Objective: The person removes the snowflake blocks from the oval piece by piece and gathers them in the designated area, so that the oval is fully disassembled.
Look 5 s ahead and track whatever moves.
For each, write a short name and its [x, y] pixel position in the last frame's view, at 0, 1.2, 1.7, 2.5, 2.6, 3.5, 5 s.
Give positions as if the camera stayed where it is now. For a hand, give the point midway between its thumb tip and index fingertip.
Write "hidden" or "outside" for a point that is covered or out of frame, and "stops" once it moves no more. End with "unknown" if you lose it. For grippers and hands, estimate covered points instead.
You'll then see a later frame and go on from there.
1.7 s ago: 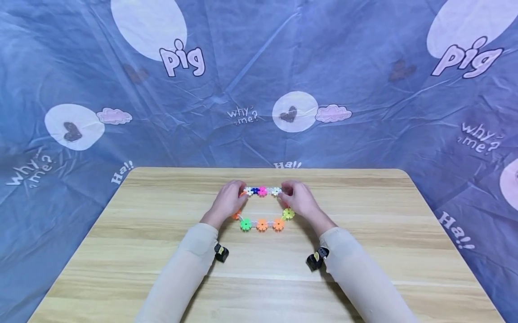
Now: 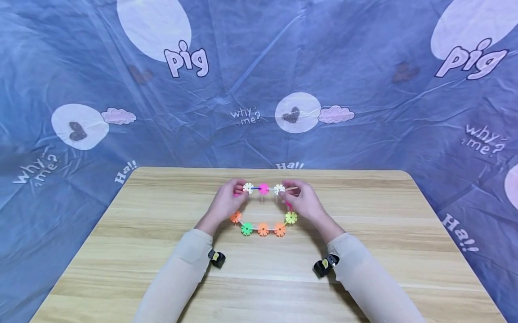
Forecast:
left hand: [252, 189] [252, 189] [257, 189] [267, 197] [268, 197] [269, 202] [269, 202]
right hand: [286, 189] [281, 197] [281, 196] [280, 197] [280, 197] [280, 199] [275, 200]

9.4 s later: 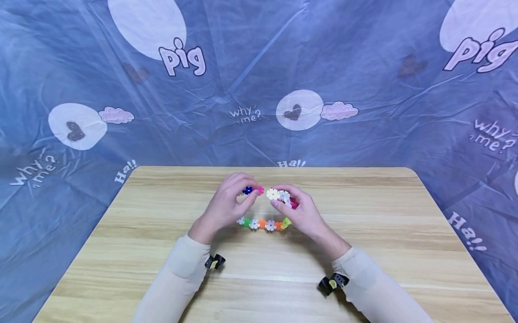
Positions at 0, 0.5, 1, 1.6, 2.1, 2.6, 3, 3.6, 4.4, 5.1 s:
left hand: [263, 192] [268, 198] [273, 202] [271, 199] [270, 196] [269, 194] [270, 195] [272, 199] stops

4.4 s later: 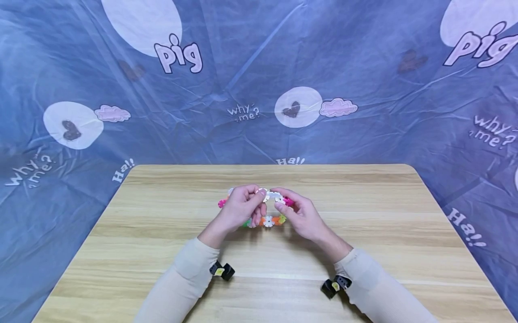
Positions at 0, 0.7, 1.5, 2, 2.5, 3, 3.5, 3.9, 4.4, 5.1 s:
cream snowflake block: [264, 195] [262, 193] [261, 194] [254, 191] [247, 191] [239, 189] [226, 189] [217, 190] [207, 191] [193, 192]
left hand: [271, 200] [272, 199] [269, 198] [262, 197] [254, 198] [241, 193] [228, 190] [217, 188] [206, 189] [191, 193]

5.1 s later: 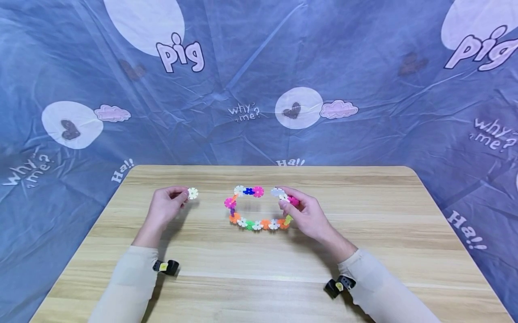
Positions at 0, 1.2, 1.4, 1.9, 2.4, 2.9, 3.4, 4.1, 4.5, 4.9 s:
cream snowflake block: [193, 193] [178, 195] stops
left hand: [190, 193] [175, 196] [175, 195] [175, 196] [185, 193] [197, 191] [209, 190] [223, 194] [233, 196] [242, 198]

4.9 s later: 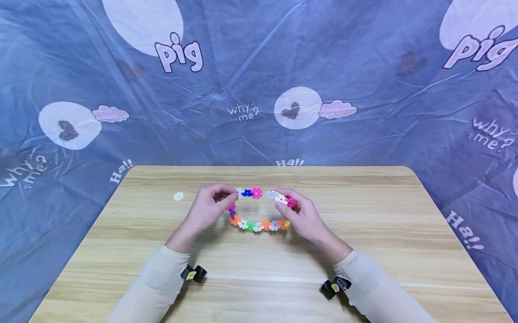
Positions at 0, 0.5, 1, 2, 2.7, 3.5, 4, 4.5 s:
left hand: [241, 198] [253, 200] [261, 199] [269, 198] stops

